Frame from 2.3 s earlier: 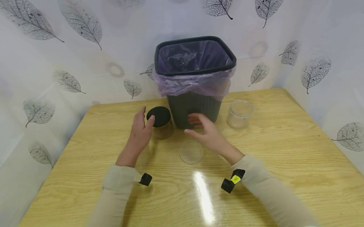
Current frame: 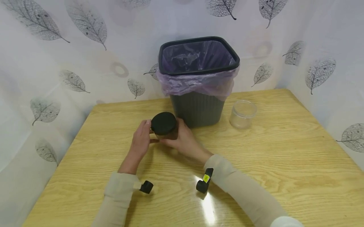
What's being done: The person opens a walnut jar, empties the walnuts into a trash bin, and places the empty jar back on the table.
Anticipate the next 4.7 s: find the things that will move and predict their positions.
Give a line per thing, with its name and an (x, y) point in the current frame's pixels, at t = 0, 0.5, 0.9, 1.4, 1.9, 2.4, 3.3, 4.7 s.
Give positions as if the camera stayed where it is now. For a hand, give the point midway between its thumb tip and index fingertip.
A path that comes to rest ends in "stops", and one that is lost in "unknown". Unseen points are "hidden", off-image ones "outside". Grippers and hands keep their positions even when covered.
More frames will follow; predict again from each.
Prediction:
clear plastic walnut jar: (169, 134) (177, 130) (183, 131) (191, 132) (202, 134) (206, 136) (201, 137) (204, 133)
black round jar lid: (164, 123) (166, 125) (171, 128) (182, 130) (194, 128) (197, 127) (193, 129) (195, 132)
left hand: (153, 121) (160, 117) (173, 119) (185, 123) (196, 121) (200, 120) (196, 120) (199, 131)
right hand: (167, 129) (173, 129) (180, 129) (191, 128) (198, 129) (202, 131) stops

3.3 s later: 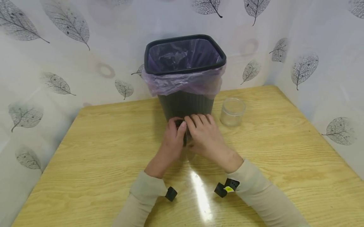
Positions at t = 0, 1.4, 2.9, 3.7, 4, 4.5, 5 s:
clear plastic walnut jar: (191, 137) (193, 133) (194, 133) (194, 130) (193, 129) stops
black round jar lid: (182, 129) (184, 132) (183, 131) (182, 131) (179, 131) (168, 132) (161, 136)
left hand: (184, 119) (188, 130) (187, 127) (187, 129) (184, 129) (172, 129) (166, 133)

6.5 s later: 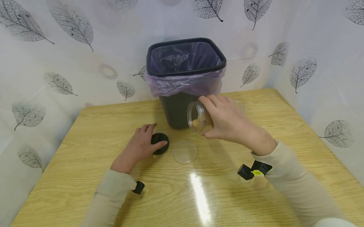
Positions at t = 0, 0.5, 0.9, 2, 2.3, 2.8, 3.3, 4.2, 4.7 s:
clear plastic walnut jar: (200, 118) (201, 112) (201, 105) (209, 61) (206, 50) (201, 43) (204, 46) (206, 48) (210, 50)
walnuts: (199, 122) (200, 117) (202, 112) (209, 69) (206, 58) (201, 51) (205, 54) hidden hidden
left hand: (160, 133) (146, 110) (134, 81) (163, 48) (166, 52) stops
right hand: (202, 117) (202, 111) (201, 105) (207, 63) (205, 48) (201, 41) (204, 42) (207, 41) (211, 42)

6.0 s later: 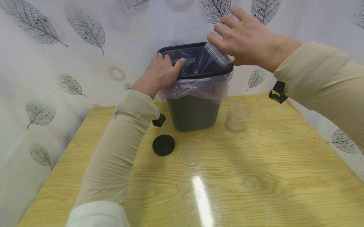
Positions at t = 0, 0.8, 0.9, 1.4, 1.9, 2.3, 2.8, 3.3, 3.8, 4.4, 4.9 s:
clear plastic walnut jar: (222, 52) (233, 47) (235, 47) (248, 46) (255, 55) (257, 67) (256, 79) (251, 94) (245, 110) (239, 121) (236, 129)
right hand: (225, 48) (235, 44) (236, 44) (247, 47) (253, 56) (254, 66) (251, 78) (247, 91) (241, 107) (237, 119) (233, 125)

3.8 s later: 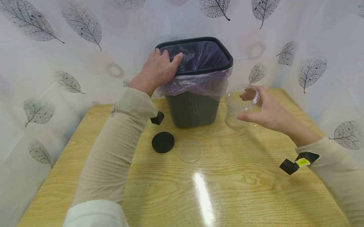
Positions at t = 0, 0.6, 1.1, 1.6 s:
clear plastic walnut jar: (245, 106) (239, 117) (235, 125) (235, 130)
right hand: (241, 103) (236, 115) (233, 121) (233, 127)

